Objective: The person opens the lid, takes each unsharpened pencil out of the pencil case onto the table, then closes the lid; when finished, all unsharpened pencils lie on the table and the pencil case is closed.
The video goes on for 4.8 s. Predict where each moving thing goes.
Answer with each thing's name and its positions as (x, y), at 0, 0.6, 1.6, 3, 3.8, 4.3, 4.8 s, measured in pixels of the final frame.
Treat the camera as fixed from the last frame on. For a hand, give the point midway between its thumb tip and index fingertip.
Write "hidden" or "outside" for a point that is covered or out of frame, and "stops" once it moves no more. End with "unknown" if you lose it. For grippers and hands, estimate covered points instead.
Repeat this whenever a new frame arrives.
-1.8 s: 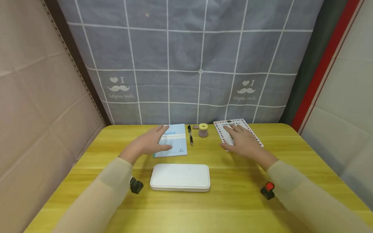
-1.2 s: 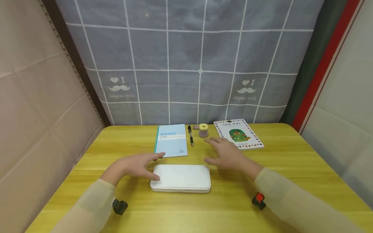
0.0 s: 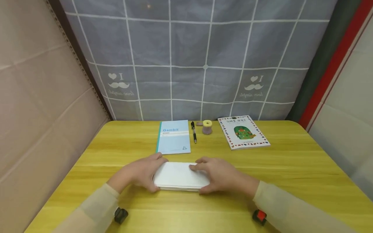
white pencil case: (181, 175) (182, 175) (184, 168) (185, 165) stops
left hand: (163, 177) (164, 177) (158, 164) (160, 168) stops
right hand: (193, 181) (195, 179) (202, 149) (195, 166) (197, 172) stops

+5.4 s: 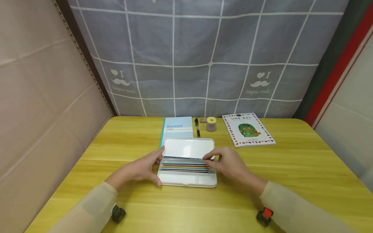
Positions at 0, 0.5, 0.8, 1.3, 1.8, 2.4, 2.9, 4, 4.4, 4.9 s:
dark blue pencil: (189, 159) (199, 156) (214, 154) (235, 154) (241, 157) (243, 155) stops
right hand: (204, 163) (218, 158) (232, 155) (255, 157) (257, 158) (258, 157) (257, 157) (208, 162) (202, 169) (201, 171)

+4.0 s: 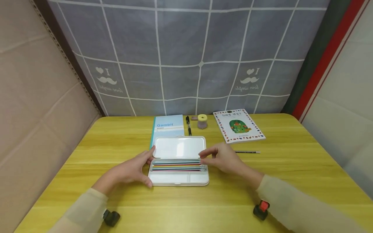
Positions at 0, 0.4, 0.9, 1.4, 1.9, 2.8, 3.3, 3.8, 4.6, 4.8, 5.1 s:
teal pencil: hidden hidden hidden (177, 164) (179, 164) (208, 158) (219, 159) (230, 158) (235, 158) stops
right hand: (200, 161) (194, 168) (193, 170) (194, 170) (197, 169) (227, 161) (237, 161) (248, 159) (251, 159) stops

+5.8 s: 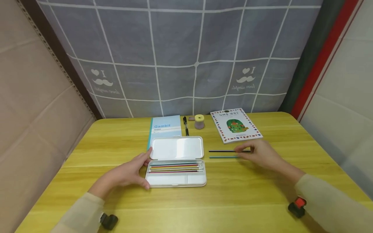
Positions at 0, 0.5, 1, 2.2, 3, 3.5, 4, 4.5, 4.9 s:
yellow pencil: (176, 167) (176, 167) (176, 167) (176, 166) (178, 167) (184, 166) (200, 162) (216, 159) (227, 158)
right hand: (238, 154) (216, 157) (198, 165) (193, 168) (195, 168) (204, 165) (221, 162) (237, 159) (247, 159)

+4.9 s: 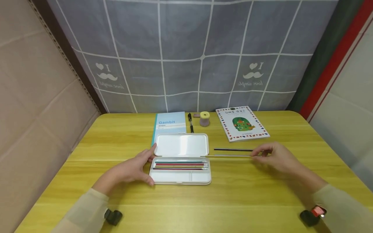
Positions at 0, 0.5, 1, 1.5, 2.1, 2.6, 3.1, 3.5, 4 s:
yellow pencil: (232, 156) (238, 160) (240, 161) stops
right hand: (253, 158) (260, 162) (261, 163) (261, 164) (257, 156) (241, 151) (207, 156) (200, 162) (197, 167)

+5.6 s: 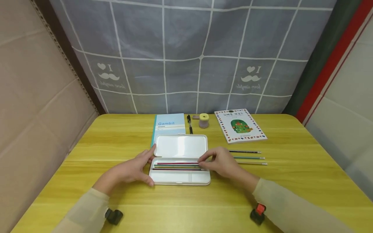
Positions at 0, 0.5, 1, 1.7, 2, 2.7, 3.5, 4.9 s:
red pencil: (183, 163) (192, 162) (208, 161) (226, 164) (234, 166) (239, 168) stops
right hand: (198, 166) (209, 163) (226, 162) (244, 165) (249, 167) (256, 170) (255, 170) (228, 159)

